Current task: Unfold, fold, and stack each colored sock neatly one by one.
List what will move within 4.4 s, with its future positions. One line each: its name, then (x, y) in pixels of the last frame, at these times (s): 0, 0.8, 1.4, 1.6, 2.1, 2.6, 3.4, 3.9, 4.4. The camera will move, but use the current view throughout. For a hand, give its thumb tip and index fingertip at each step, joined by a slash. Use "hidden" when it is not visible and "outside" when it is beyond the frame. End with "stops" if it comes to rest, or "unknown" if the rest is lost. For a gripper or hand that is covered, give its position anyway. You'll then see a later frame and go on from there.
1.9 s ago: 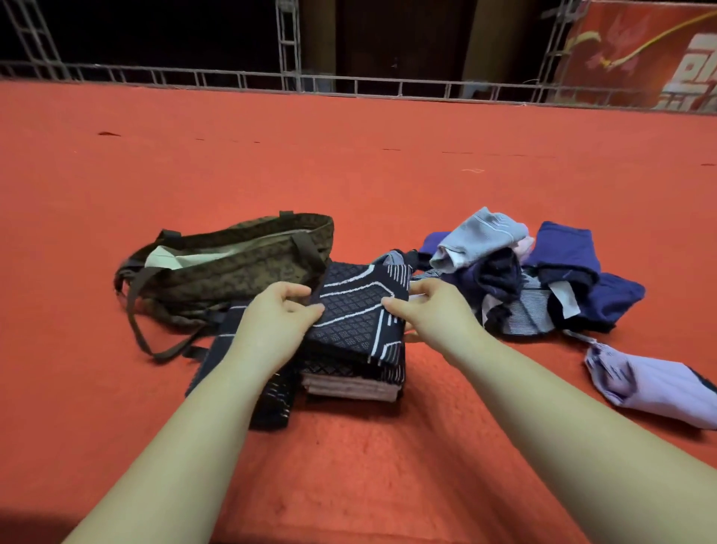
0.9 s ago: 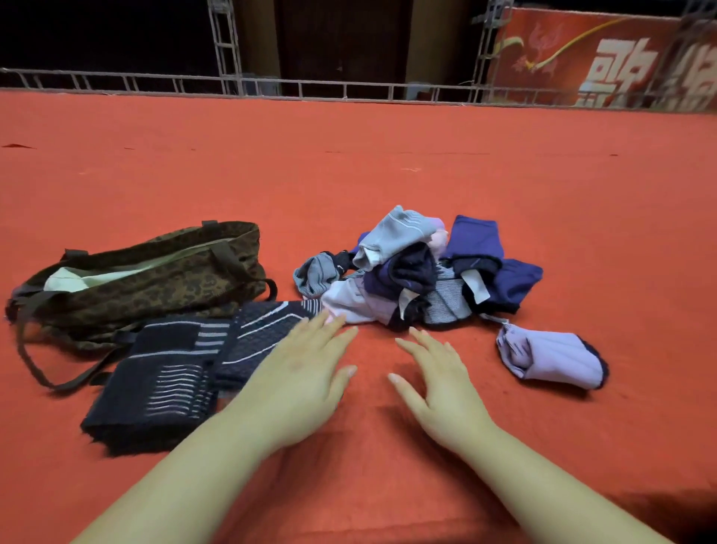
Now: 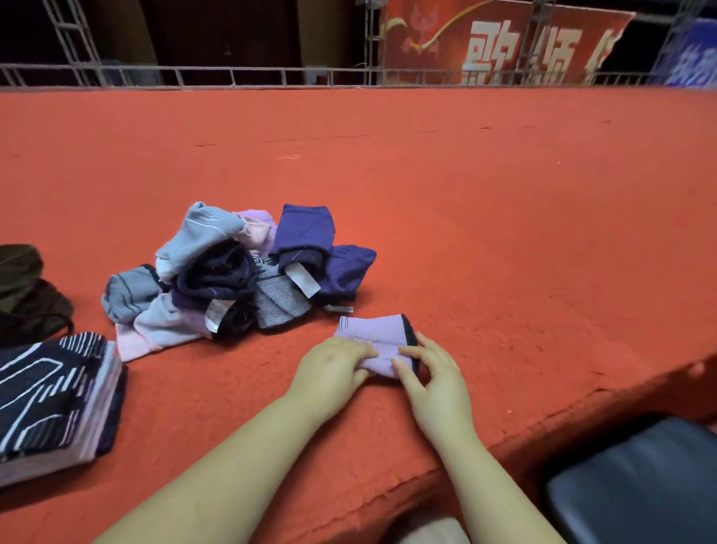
black sock with lilac lining: (378, 342) (217, 510) outside outside (132, 524) (117, 539) (172, 464) (203, 454) (235, 443)
left hand: (371, 368)/(374, 348) (190, 493)/(192, 511) (88, 504)/(111, 511) (83, 503)/(117, 514) (63, 495)/(118, 496) (101, 488)/(123, 509) (2, 474)/(43, 481) outside/(23, 488) (141, 519)/(149, 477)
right hand: (393, 363)/(395, 352) outside/(245, 516) outside/(95, 536) (86, 543)/(76, 521) (141, 477)/(125, 501) outside/(70, 507) (298, 408)/(281, 435) (349, 391)/(318, 422) (311, 397)/(329, 379)

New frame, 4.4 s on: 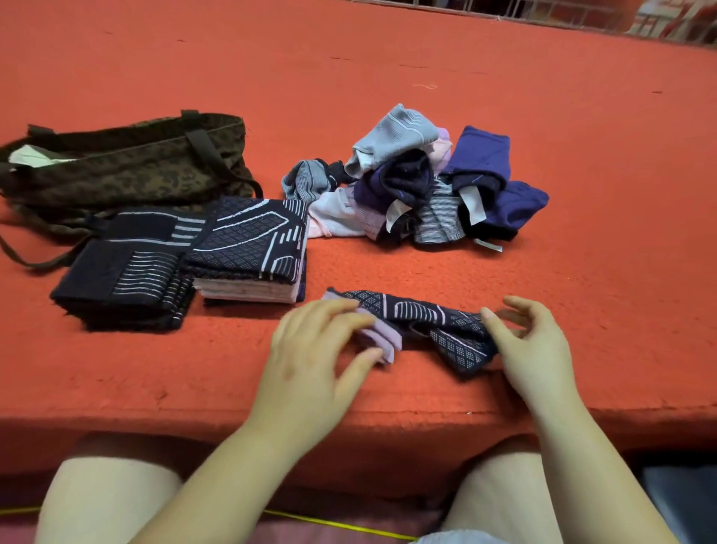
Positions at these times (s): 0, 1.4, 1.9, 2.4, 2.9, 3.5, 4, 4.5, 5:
black sock with lilac lining: (412, 325) (417, 347) (400, 355) (399, 362) (405, 360) (402, 350) (400, 374) (399, 369) (381, 355)
left hand: (375, 349)/(369, 323) (368, 331)/(367, 312) (406, 374)/(394, 339) (344, 344)/(338, 320) (322, 328)/(330, 308) (298, 297)/(299, 289) (318, 318)/(322, 312) (335, 408)/(336, 384) (314, 361)/(316, 344)
right hand: (481, 310)/(495, 300) (478, 301)/(477, 303) (388, 347)/(385, 345) (446, 330)/(446, 331) (463, 331)/(466, 332) (456, 343)/(470, 340) (449, 342)/(456, 310) (373, 414)/(375, 393) (433, 364)/(432, 356)

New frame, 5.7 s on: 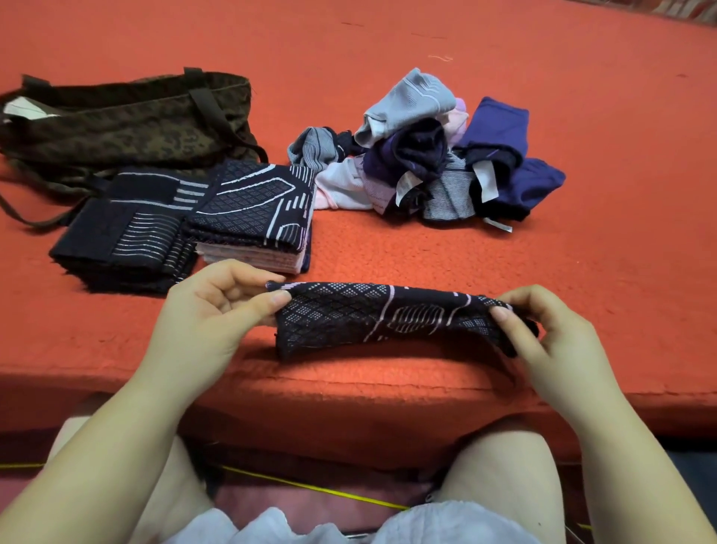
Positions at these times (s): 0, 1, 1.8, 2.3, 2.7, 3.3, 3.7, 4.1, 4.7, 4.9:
black sock with lilac lining: (398, 315) (396, 338) (412, 341) (390, 344) (400, 339) (411, 342) (416, 340) (450, 357) (445, 363) (434, 361)
left hand: (289, 290)/(291, 287) (328, 335)/(320, 321) (311, 281)/(314, 261) (344, 365)/(342, 297) (309, 413)/(315, 371) (347, 350)/(344, 342) (377, 324)/(373, 311) (421, 315)/(413, 311) (440, 334)/(421, 310) (444, 322)/(433, 314)
right hand: (493, 312)/(494, 313) (460, 330)/(461, 319) (498, 278)/(507, 270) (422, 344)/(433, 294) (355, 384)/(350, 352) (343, 375)/(342, 358) (438, 349)/(439, 324) (487, 344)/(526, 301) (495, 349)/(504, 312) (482, 342)/(497, 306)

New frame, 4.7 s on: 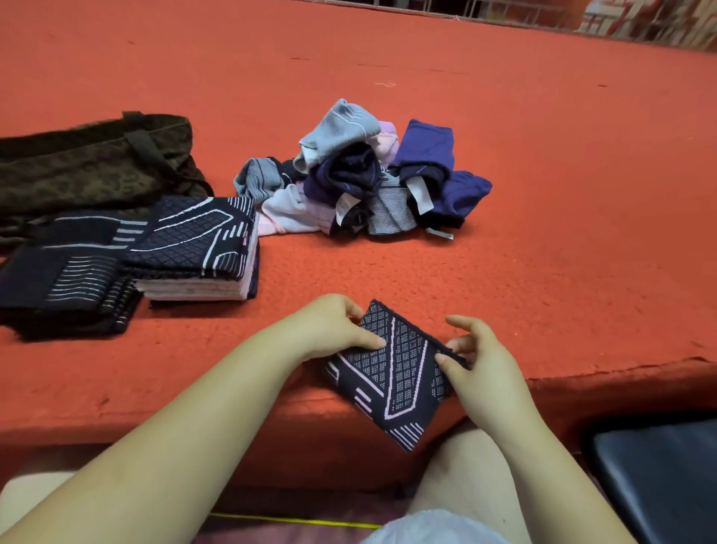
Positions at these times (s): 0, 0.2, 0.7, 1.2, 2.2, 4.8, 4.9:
black sock with lilac lining: (392, 370) (376, 368) (257, 264) (165, 213) (177, 225) stops
light blue-grey sock: (337, 131) (337, 131) (337, 131) (337, 131) (337, 131) (315, 283) (311, 279)
left hand: (384, 342)/(368, 322) (383, 330)/(374, 324) (244, 240)/(234, 220) (145, 212)/(110, 194) (181, 235)/(179, 200) unknown
right hand: (437, 351)/(441, 314) (422, 345)/(429, 309) (307, 303)/(307, 294) (221, 190)/(245, 185) (204, 239)/(219, 198) (325, 252)/(321, 263) (328, 246)/(325, 259)

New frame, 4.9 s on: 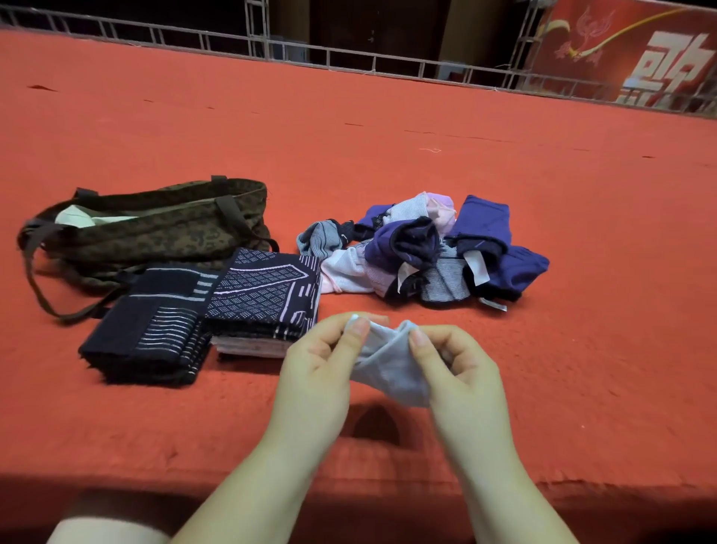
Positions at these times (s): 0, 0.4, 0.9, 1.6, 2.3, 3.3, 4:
light blue-grey sock: (389, 361) (398, 355) (391, 350) (382, 408) (384, 411) (383, 374) (382, 420)
left hand: (374, 313)/(397, 328) (323, 310)/(346, 318) (293, 304)/(315, 315) (329, 377)/(330, 355) (366, 391)/(382, 389) (293, 338)/(320, 348) (316, 377)/(319, 366)
right hand: (407, 330)/(402, 341) (454, 326)/(444, 334) (478, 333)/(468, 332) (449, 358)/(451, 357) (410, 391)/(396, 388) (478, 356)/(466, 364) (477, 368)/(487, 390)

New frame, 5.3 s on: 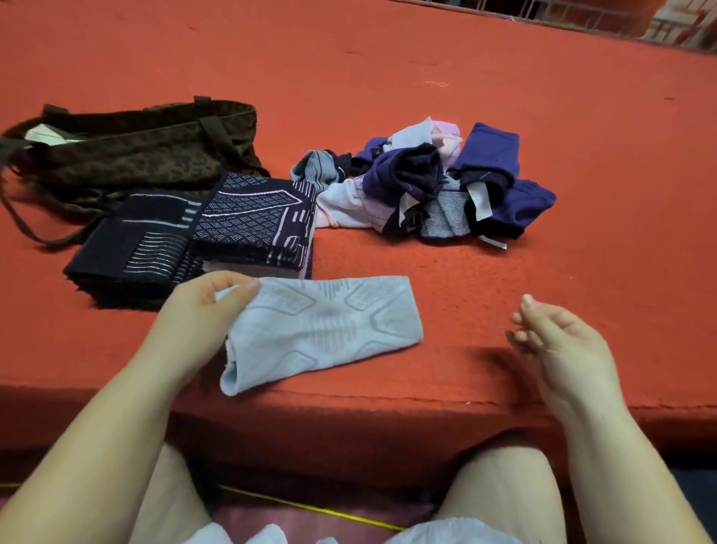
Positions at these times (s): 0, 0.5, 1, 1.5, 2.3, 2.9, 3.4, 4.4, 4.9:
light blue-grey sock: (323, 326) (316, 323) (323, 323) (395, 342) (403, 350) (405, 347) (394, 345) (429, 376) (400, 334)
left hand: (255, 279)/(262, 289) (264, 320)/(238, 277) (255, 334)/(247, 325) (288, 285)/(300, 286) (377, 388)/(377, 312) (329, 383)/(341, 362) (352, 333)/(351, 317) (424, 358)/(413, 348) (390, 295)/(397, 293)
right hand: (525, 293)/(523, 308) (396, 314)/(417, 279) (406, 320)/(403, 301) (503, 298)/(511, 288) (415, 370)/(410, 315) (334, 399)/(338, 338) (397, 343)/(372, 343) (458, 385)/(467, 366) (423, 333)/(435, 310)

